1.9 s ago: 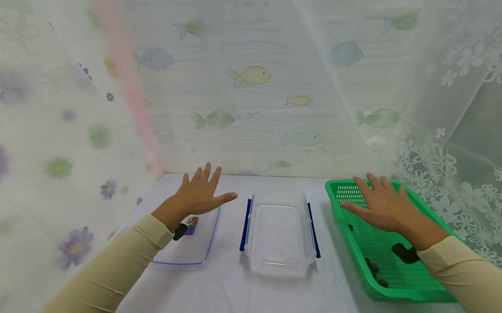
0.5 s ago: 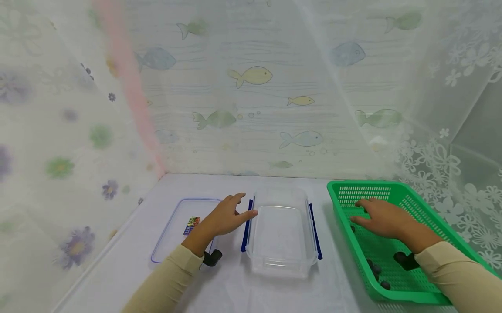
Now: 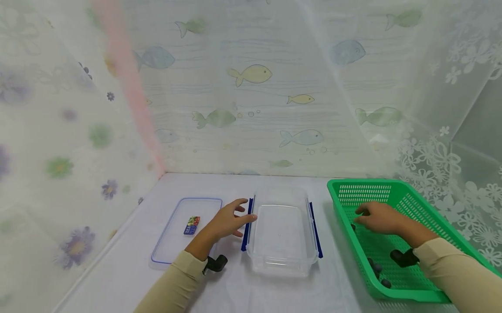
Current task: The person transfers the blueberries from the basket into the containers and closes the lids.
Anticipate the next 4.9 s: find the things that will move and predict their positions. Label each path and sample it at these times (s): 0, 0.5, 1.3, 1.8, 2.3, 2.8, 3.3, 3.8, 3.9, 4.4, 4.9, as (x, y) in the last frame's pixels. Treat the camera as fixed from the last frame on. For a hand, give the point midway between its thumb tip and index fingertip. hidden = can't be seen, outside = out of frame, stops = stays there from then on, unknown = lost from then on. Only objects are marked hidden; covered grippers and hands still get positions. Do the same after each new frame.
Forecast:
blueberry: (354, 227) (354, 227) (353, 222) (352, 219) (354, 209) (350, 205) (339, 201) (317, 205) (313, 206) (300, 210) (296, 213)
right hand: (352, 217) (353, 224) (351, 226) (352, 220) (354, 211) (349, 205) (338, 201) (317, 206) (313, 206) (300, 211) (295, 214)

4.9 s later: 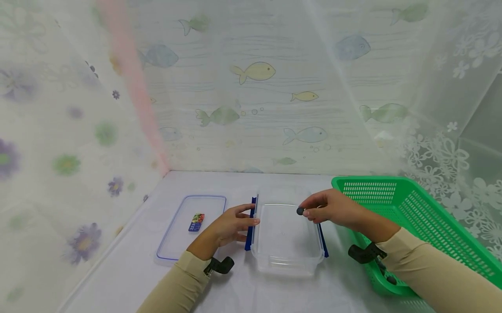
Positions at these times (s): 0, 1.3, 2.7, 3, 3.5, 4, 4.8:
blueberry: (300, 210) (281, 257) stops
right hand: (299, 212) (307, 210) (369, 215) (368, 218) (355, 222) (349, 231) (363, 251)

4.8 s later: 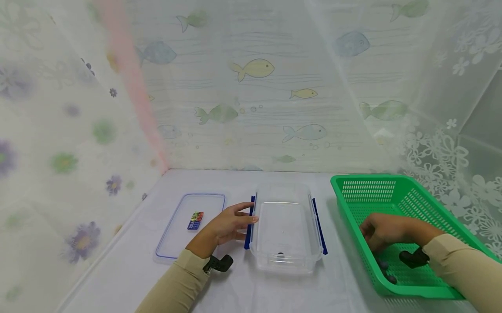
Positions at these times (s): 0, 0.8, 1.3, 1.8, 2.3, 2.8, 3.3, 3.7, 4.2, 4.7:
blueberry: hidden (371, 235) (372, 226) (364, 212) (350, 204) (332, 203) (316, 204) (312, 204) (296, 251) (296, 251)
right hand: (362, 249) (366, 228) (368, 219) (361, 207) (348, 202) (331, 201) (317, 204) (312, 205) (313, 205) (326, 208)

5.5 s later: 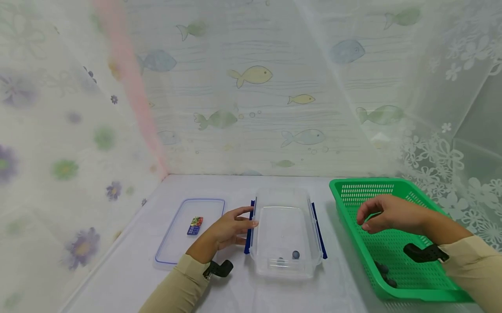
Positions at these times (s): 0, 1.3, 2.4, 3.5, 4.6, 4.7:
blueberry: (384, 269) (381, 265) (368, 242) (366, 220) (338, 213) (335, 213)
right hand: (360, 225) (374, 257) (366, 237) (366, 220) (339, 214) (335, 213)

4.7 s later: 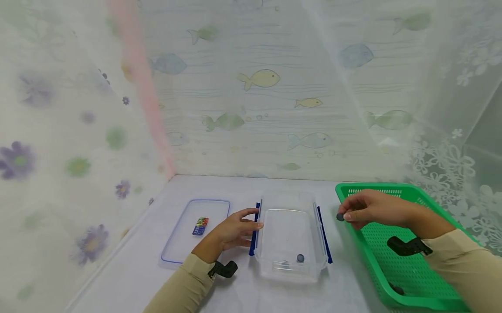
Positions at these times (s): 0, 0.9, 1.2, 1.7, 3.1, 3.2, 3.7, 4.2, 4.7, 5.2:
blueberry: (340, 217) (318, 212) (311, 212) (293, 246) stops
right hand: (341, 216) (319, 212) (312, 213) (310, 215) (342, 220) (346, 221) (365, 227) (379, 240) (375, 247) (377, 255)

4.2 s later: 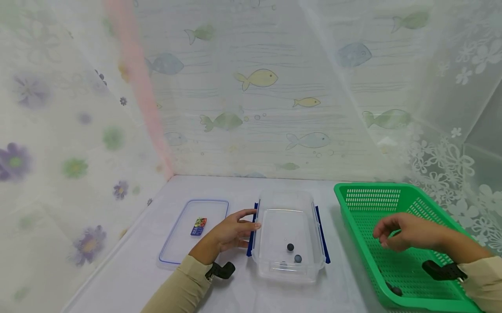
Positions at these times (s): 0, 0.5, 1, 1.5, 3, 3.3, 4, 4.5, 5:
blueberry: hidden hidden hidden hidden hidden (375, 263) (368, 238) (364, 214) (352, 205)
right hand: (377, 241) (374, 247) (375, 255) (373, 260) (372, 263) (372, 260) (368, 238) (365, 216) (353, 207)

